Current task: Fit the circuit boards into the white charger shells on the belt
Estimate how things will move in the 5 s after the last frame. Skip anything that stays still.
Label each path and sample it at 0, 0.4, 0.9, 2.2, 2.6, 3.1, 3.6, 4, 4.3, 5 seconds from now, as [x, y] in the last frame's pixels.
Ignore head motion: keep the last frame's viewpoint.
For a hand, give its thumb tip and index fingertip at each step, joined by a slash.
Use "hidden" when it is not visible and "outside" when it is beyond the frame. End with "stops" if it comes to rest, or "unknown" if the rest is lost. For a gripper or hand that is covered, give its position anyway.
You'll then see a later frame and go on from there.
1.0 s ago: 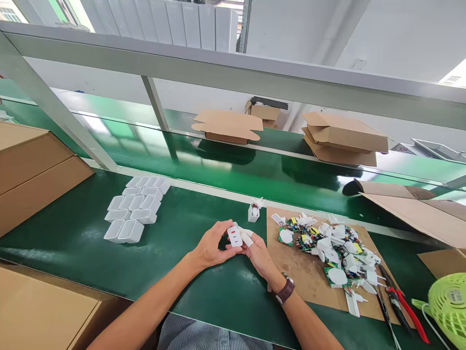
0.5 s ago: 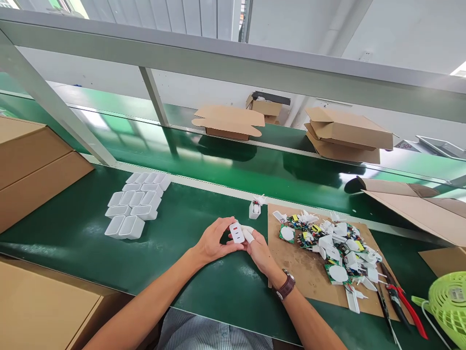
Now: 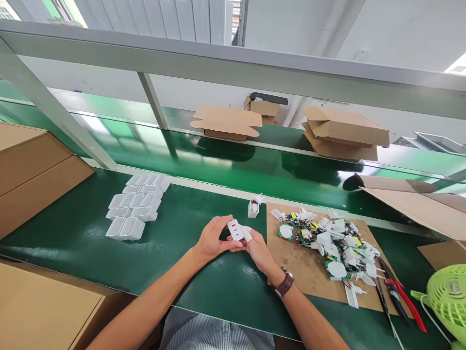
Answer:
white three-port charger with plug cap: [235, 229] [237, 224] [245, 204] stops
white charger shell: [136, 229] [136, 229] [136, 229] [221, 218] [218, 220] [221, 222] [214, 224] [220, 227] [226, 225] [228, 228]
circuit board with white plug: hidden hidden hidden [276, 221] [239, 237] [239, 232] [249, 222] [248, 222] [243, 227] [239, 229]
left hand: [240, 245]/[233, 218] [234, 232]/[231, 214] [243, 211]/[245, 199] [221, 220]/[224, 222] [223, 227]/[225, 216] [225, 236]/[222, 207] [212, 222]/[214, 201] [228, 231]/[224, 206] [228, 232]/[228, 209] [229, 233]/[232, 213]
right hand: [239, 227]/[230, 227] [241, 228]/[238, 218] [256, 223]/[254, 214] [282, 240]/[272, 227] [241, 229]/[240, 221] [249, 239]/[243, 222] [257, 232]/[254, 216] [255, 235]/[254, 218] [251, 239]/[250, 223] [246, 242]/[242, 220]

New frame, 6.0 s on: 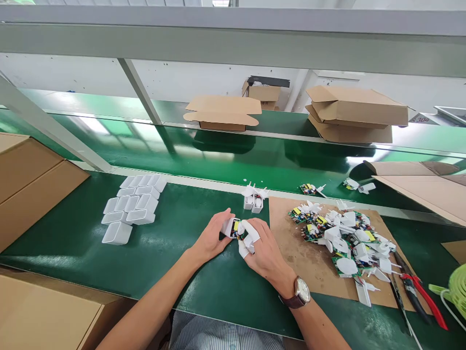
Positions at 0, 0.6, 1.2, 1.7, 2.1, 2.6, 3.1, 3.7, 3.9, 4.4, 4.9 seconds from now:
circuit board with white plug: [308, 189] [308, 189] [308, 189] [273, 182] [310, 172] [294, 210] hidden hidden hidden hidden hidden
circuit board with white plug: [351, 184] [351, 184] [351, 184] [351, 184] [351, 184] [351, 184] [346, 178] [342, 175] [344, 205] hidden hidden
left hand: [232, 233]/[232, 210] [230, 230]/[226, 205] [231, 230]/[228, 208] [231, 227]/[230, 207] [230, 226]/[228, 207] [231, 226]/[229, 207] [232, 228]/[227, 208] [228, 235]/[226, 216] [230, 230]/[226, 211] [227, 227]/[224, 202] [218, 222]/[220, 222]
right hand: [246, 238]/[240, 218] [242, 235]/[233, 224] [244, 235]/[236, 226] [273, 187]/[275, 181] [305, 175]/[307, 170] [311, 214]/[287, 214] [345, 192]/[328, 178] [337, 188]/[328, 174] [345, 221]/[325, 209] [244, 244]/[234, 231] [239, 235]/[228, 224]

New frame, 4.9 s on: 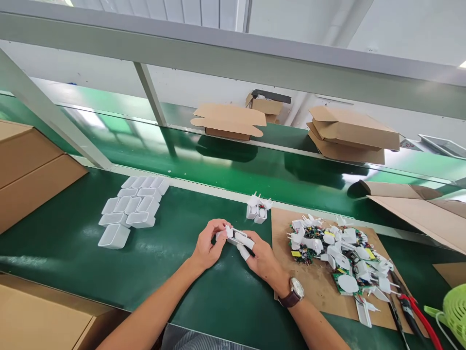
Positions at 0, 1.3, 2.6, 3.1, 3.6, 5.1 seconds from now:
white charger shell: [234, 237] [239, 243] [244, 208] stops
white charger shell: [141, 220] [141, 220] [141, 220] [185, 226] [230, 227] [229, 231]
circuit board with white plug: hidden hidden hidden hidden [306, 250] [244, 249]
left hand: [223, 230]/[224, 230] [244, 253]/[235, 228] [223, 219]/[218, 195] [189, 225]/[186, 228] [231, 232]/[232, 228] [231, 239]/[233, 215]
right hand: [243, 245]/[233, 233] [245, 239]/[235, 240] [257, 240]/[253, 227] [253, 244]/[247, 229] [323, 255]/[314, 234] [255, 254]/[241, 235]

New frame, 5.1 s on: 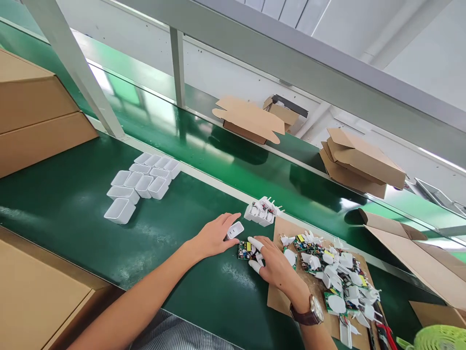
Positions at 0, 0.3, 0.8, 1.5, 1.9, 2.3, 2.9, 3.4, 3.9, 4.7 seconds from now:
white charger shell: [235, 230] [236, 235] [242, 238] [243, 240] [243, 240] [244, 242] [240, 240] [243, 235] [242, 236] [252, 245]
circuit board with white plug: [246, 251] [248, 247] [259, 243] [257, 243] [256, 242] [254, 245] hidden hidden hidden hidden
left hand: [235, 239]/[241, 215] [234, 253]/[239, 221] [239, 243]/[251, 224] [239, 244]/[254, 227] [239, 243]/[255, 227] [242, 248]/[256, 231] [238, 239]/[245, 215] [241, 237]/[247, 226] [237, 235]/[241, 229] [250, 256]/[251, 228]
right hand: [256, 258]/[246, 238] [257, 256]/[250, 236] [262, 254]/[268, 239] [260, 255]/[266, 234] [261, 255]/[263, 233] [252, 256]/[257, 234] [248, 246]/[243, 233] [248, 247]/[245, 236] [247, 246]/[242, 237] [258, 240]/[244, 239]

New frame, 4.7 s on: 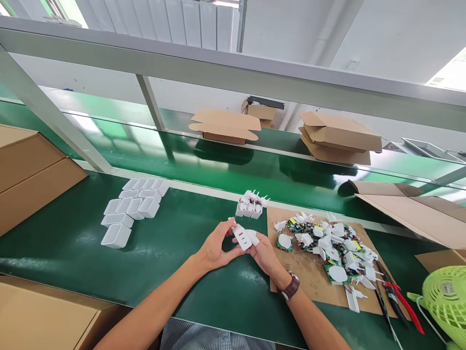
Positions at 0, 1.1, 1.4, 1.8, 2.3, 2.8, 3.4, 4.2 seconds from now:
white charger shell: [242, 237] [232, 206] stops
white charger shell: [121, 236] [121, 236] [115, 236] [176, 224] [230, 226] [224, 230] [224, 231] [229, 235]
circuit board with white plug: [285, 242] [285, 242] [285, 242] [278, 244] [269, 245] [244, 258] [241, 242] [242, 234]
left hand: [242, 248]/[236, 221] [229, 215]/[225, 197] [158, 221]/[149, 211] [175, 235]/[181, 225] [229, 236]/[229, 230] [226, 240]/[227, 221] [228, 244]/[226, 216] [231, 239]/[234, 219]
right hand: [246, 230]/[235, 235] [244, 247]/[235, 241] [241, 250]/[232, 243] [264, 239]/[257, 233] [280, 252]/[265, 246] [244, 251]/[250, 245] [253, 247]/[243, 230] [250, 245]/[247, 226]

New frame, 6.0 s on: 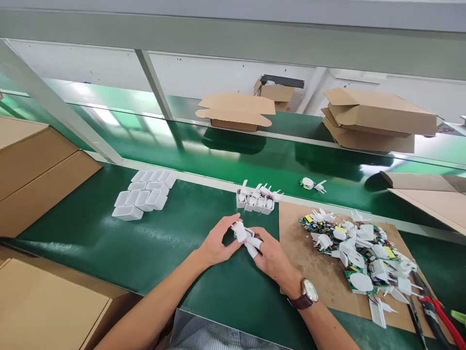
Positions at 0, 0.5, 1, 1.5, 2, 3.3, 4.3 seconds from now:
white three-port charger with plug cap: [258, 204] [258, 204] [258, 204] [258, 204] [258, 204] [258, 204] [262, 172]
white charger with plug cap: [267, 206] [267, 206] [267, 206] [267, 206] [267, 206] [267, 206] [270, 174]
white charger shell: [250, 202] [250, 202] [250, 202] [250, 202] [250, 202] [250, 202] [252, 172]
white charger shell: [241, 200] [241, 200] [241, 200] [241, 200] [241, 200] [241, 200] [244, 170]
white charger shell: [242, 234] [240, 234] [243, 232] [247, 239] [226, 200] [236, 201] [236, 168]
circuit board with white plug: [307, 183] [307, 183] [307, 183] [307, 183] [307, 183] [355, 194] hidden
left hand: [241, 240]/[238, 216] [237, 235]/[239, 225] [242, 241]/[238, 216] [250, 252]/[246, 223] [228, 205]/[217, 185] [295, 196]/[302, 186] [236, 161]/[229, 159]
right hand: [251, 244]/[242, 236] [249, 243]/[241, 232] [250, 239]/[245, 230] [253, 233]/[243, 230] [272, 219]/[278, 205] [250, 245]/[245, 243] [259, 180]/[261, 170]

